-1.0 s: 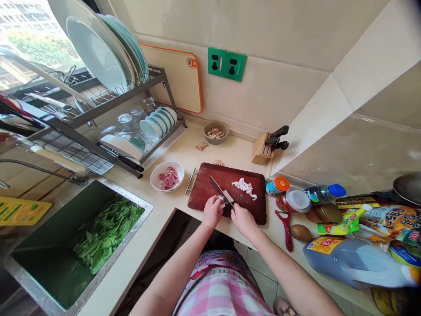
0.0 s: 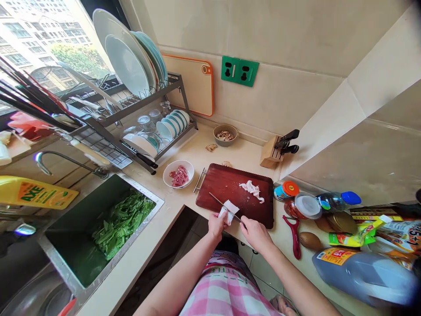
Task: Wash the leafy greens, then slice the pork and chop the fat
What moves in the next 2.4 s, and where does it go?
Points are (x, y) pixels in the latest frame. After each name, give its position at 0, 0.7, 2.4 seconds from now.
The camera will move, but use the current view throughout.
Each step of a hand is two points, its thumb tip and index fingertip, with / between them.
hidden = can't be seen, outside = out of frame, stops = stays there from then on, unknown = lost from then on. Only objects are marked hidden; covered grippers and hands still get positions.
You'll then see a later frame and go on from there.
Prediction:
cleaver with black handle: (228, 209) (236, 170) (219, 239)
slab of white pork fat with skin: (226, 214) (229, 213) (223, 226)
right hand: (242, 223)/(243, 226) (245, 174)/(243, 178) (243, 258)/(237, 245)

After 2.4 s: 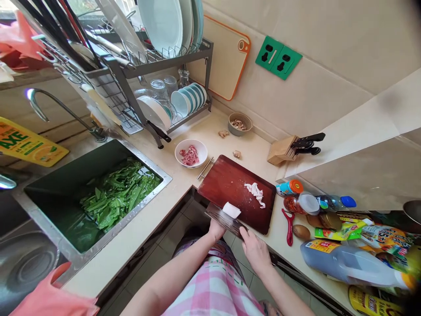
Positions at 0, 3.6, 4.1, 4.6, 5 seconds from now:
cleaver with black handle: (225, 221) (217, 211) (232, 220) (223, 211) (226, 211)
slab of white pork fat with skin: (231, 211) hidden (228, 208) (226, 205) (228, 203)
right hand: (247, 240)/(242, 229) (243, 227)/(240, 220) (247, 226)/(244, 220) (242, 220)/(239, 216) (245, 223)/(242, 220)

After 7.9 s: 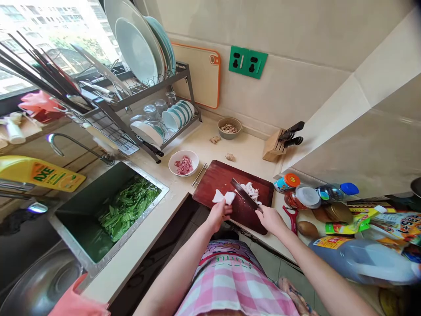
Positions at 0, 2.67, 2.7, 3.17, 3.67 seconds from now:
cleaver with black handle: (246, 196) (217, 218) (212, 215) (226, 211) (239, 206)
left hand: (227, 198)/(231, 204) (231, 227)/(232, 229) (231, 227)/(232, 229) (219, 212)/(217, 211) (223, 209)/(219, 214)
right hand: (258, 211)/(258, 213) (240, 221)/(238, 219) (238, 219)/(236, 217) (243, 222)/(242, 221) (250, 223)/(248, 225)

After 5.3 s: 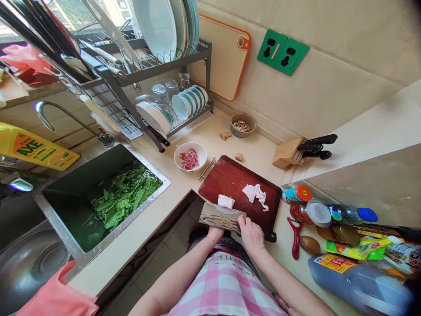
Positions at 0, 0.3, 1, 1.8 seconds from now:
cleaver with black handle: (222, 219) (226, 217) (257, 210) (254, 213)
slab of white pork fat with skin: hidden (225, 202) (232, 201) (233, 192)
right hand: (246, 224)/(241, 218) (247, 231)/(243, 225) (266, 228)/(260, 231) (265, 228)/(260, 234)

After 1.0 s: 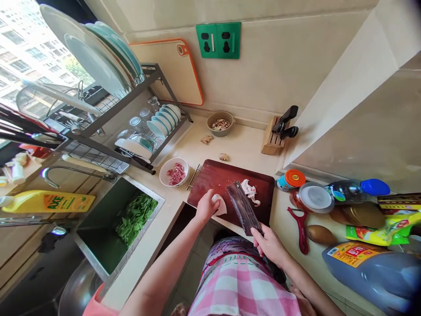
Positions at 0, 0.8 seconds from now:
slab of white pork fat with skin: (220, 205) (216, 196)
left hand: (217, 201)/(216, 194) (215, 190)/(217, 189)

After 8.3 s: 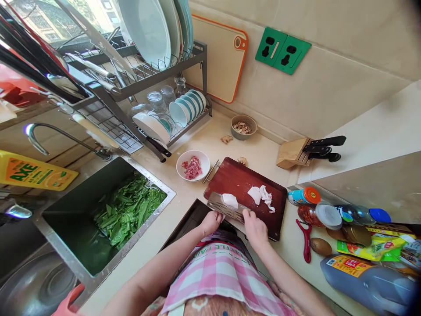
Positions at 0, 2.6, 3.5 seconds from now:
cleaver with black handle: (227, 208) (226, 196) (237, 197)

